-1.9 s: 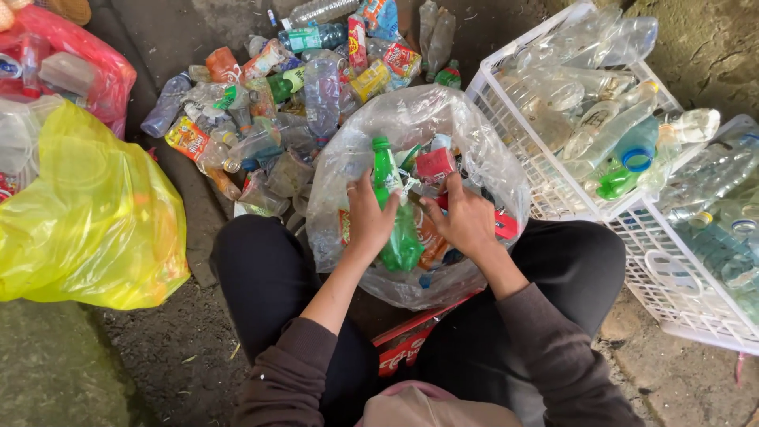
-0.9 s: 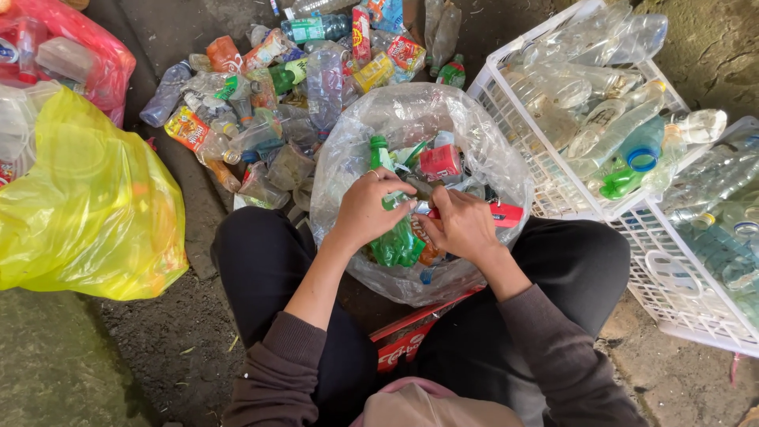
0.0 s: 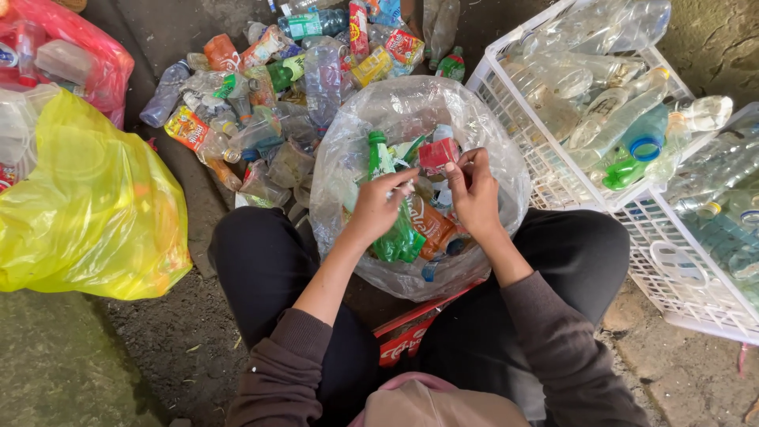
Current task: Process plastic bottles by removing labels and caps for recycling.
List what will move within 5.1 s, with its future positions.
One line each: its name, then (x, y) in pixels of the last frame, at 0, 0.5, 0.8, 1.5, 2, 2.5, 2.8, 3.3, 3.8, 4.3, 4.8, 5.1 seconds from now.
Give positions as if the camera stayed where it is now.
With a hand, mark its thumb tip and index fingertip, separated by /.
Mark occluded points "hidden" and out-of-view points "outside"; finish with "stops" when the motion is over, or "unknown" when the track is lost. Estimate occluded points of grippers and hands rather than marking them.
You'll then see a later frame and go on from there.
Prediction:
green plastic bottle: (391, 213) (391, 213) (391, 213) (391, 213) (401, 208) (410, 179) (417, 179) (400, 168) (399, 178) (402, 184) stops
red utility knife: (470, 187) (468, 202) (469, 205) (474, 193) (484, 192) (489, 188) (464, 194) (456, 198) (459, 210) (462, 206) stops
left hand: (413, 188)/(422, 175) (435, 186)/(434, 177) (440, 195)/(421, 174) (400, 176)/(378, 175) (412, 207)/(372, 181) (424, 192)/(396, 166) (435, 185)/(421, 168) (428, 203)/(407, 162) (417, 217)/(407, 189) (422, 217)/(412, 190) (422, 215)/(412, 180) (432, 210)/(415, 178)
right hand: (450, 164)/(460, 165) (436, 181)/(439, 177) (441, 197)/(434, 181) (457, 190)/(446, 177) (466, 178)/(464, 174) (480, 161)/(478, 157) (435, 187)/(440, 174) (456, 164)/(442, 177) (431, 194)/(443, 211) (426, 194)/(439, 211) (431, 194)/(439, 209) (433, 191)/(441, 208)

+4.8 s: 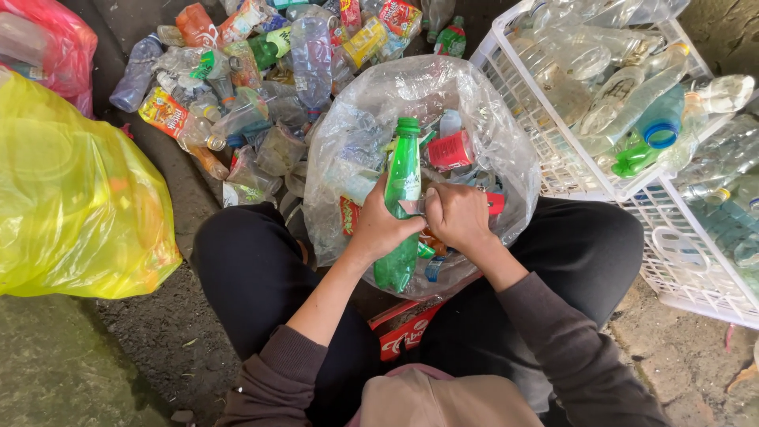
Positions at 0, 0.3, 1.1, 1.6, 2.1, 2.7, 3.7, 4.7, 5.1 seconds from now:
red utility knife: (465, 205) (467, 204) (467, 208) (469, 206) (472, 206) (472, 203) (481, 199) (468, 219) (479, 202)
left hand: (422, 221)/(410, 182) (433, 218)/(414, 180) (442, 208)/(410, 175) (442, 214)/(409, 174) (438, 207)/(405, 174) (440, 203)/(407, 178) (424, 232)/(395, 201) (449, 207)/(424, 192) (434, 222)/(404, 184)
right hand: (431, 193)/(439, 207) (433, 190)/(442, 206) (434, 193)/(441, 211) (427, 197)/(443, 211) (432, 192)/(442, 205) (434, 187)/(442, 201) (451, 162)/(446, 197) (436, 160)/(437, 213) (444, 176)/(450, 213)

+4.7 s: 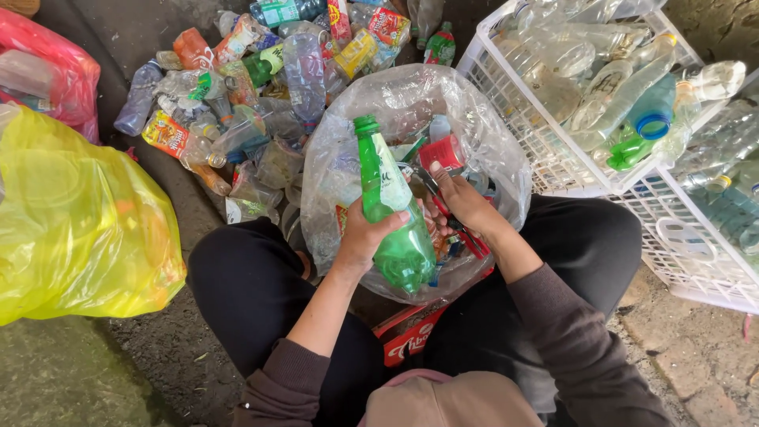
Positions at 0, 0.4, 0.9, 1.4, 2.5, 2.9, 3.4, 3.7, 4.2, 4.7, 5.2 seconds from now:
red utility knife: (457, 219) (467, 202) (460, 210) stops
left hand: (429, 209)/(405, 195) (422, 225)/(392, 189) (415, 224)/(389, 177) (411, 222)/(382, 167) (417, 226)/(389, 168) (419, 223)/(390, 171) (419, 223)/(393, 176) (421, 222)/(393, 182) (419, 222)/(394, 186) (427, 222)/(398, 181) (424, 220)/(396, 190)
right hand: (421, 164)/(427, 215) (431, 179)/(440, 215) (424, 197)/(439, 219) (421, 203)/(441, 222) (426, 201)/(438, 219) (425, 200)/(436, 215) stops

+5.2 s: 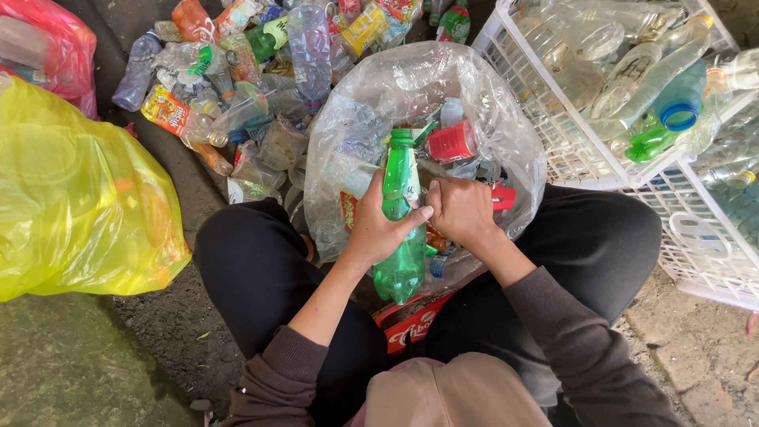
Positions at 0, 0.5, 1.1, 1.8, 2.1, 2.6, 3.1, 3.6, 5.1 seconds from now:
green plastic bottle: (400, 213) (399, 216) (399, 221) (397, 225) (399, 230) (407, 232) (410, 236) (406, 225) (411, 218)
red utility knife: (472, 199) (471, 198) (472, 195) (472, 192) (474, 190) (477, 186) (475, 183) (480, 193) (467, 187)
left hand: (434, 213)/(405, 180) (435, 214)/(405, 180) (430, 219)/(408, 179) (428, 225)/(406, 182) (426, 231)/(410, 190) (434, 229)/(416, 193) (436, 235)/(419, 194) (431, 230)/(407, 189) (436, 223)/(415, 182)
right hand: (434, 187)/(444, 203) (435, 185)/(444, 202) (434, 185)/(446, 201) (435, 182)/(448, 201) (438, 176)/(451, 195) (445, 162)/(450, 187) (442, 161)/(452, 185) (441, 164)/(448, 190) (451, 146)/(434, 138)

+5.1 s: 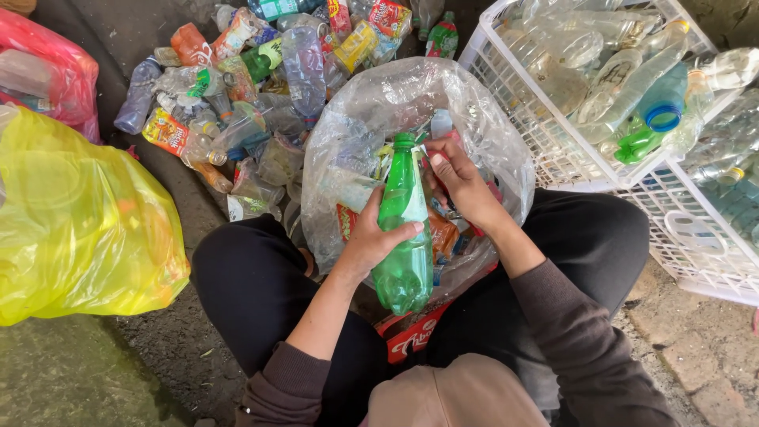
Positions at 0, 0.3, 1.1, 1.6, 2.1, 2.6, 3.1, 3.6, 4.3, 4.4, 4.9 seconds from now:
green plastic bottle: (403, 225) (399, 219) (390, 202) (386, 199) (389, 204) (390, 207) (391, 209) (386, 196) (385, 184) (382, 185) (376, 190)
red utility knife: (457, 193) (473, 196) (460, 181) (461, 210) (463, 205) (463, 202) (462, 200) (460, 207) (445, 199) (443, 196) (490, 206)
left hand: (427, 229)/(406, 190) (427, 231)/(386, 183) (419, 223)/(376, 164) (409, 224)/(377, 166) (415, 230)/(385, 170) (415, 231)/(386, 172) (416, 233)/(389, 173) (419, 210)/(376, 166) (408, 193)/(370, 157) (405, 192)/(366, 156) (403, 203)/(359, 157)
right hand: (440, 154)/(423, 147) (448, 151)/(442, 143) (430, 175)/(456, 173) (420, 202)/(435, 215) (421, 197)/(433, 210) (422, 195)/(434, 209) (423, 192)/(434, 206) (412, 195)/(418, 178) (417, 195)/(395, 173) (412, 195)/(394, 171) (459, 141)/(451, 122)

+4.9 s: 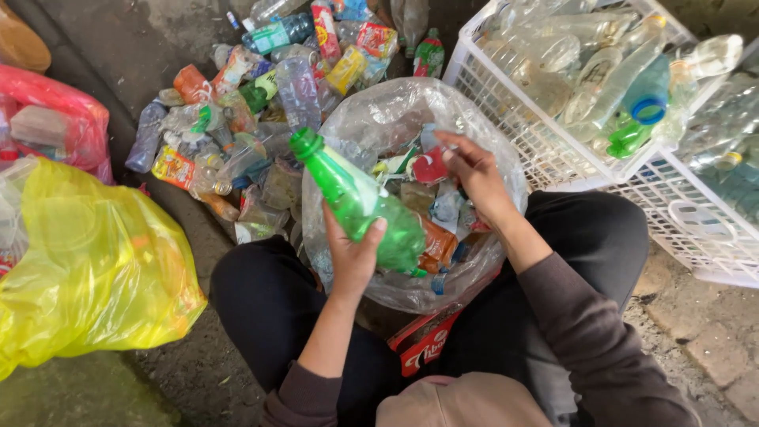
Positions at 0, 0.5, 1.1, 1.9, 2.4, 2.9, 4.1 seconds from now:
green plastic bottle: (365, 205) (375, 198) (387, 208) (381, 203) (382, 212) (374, 213) (376, 222)
red utility knife: (479, 213) (457, 215) (459, 206) (462, 196) (450, 204) (428, 221) (433, 217)
left hand: (392, 216)/(348, 173) (407, 207)/(367, 177) (424, 227)/(386, 185) (404, 213)/(370, 178) (412, 230)/(372, 183) (397, 233)/(356, 176) (393, 248)/(364, 180)
right hand: (445, 153)/(436, 135) (419, 203)/(395, 178) (432, 168)/(422, 147) (430, 182)/(433, 176) (424, 192)/(421, 187) (401, 228)/(388, 187) (400, 223)/(392, 197)

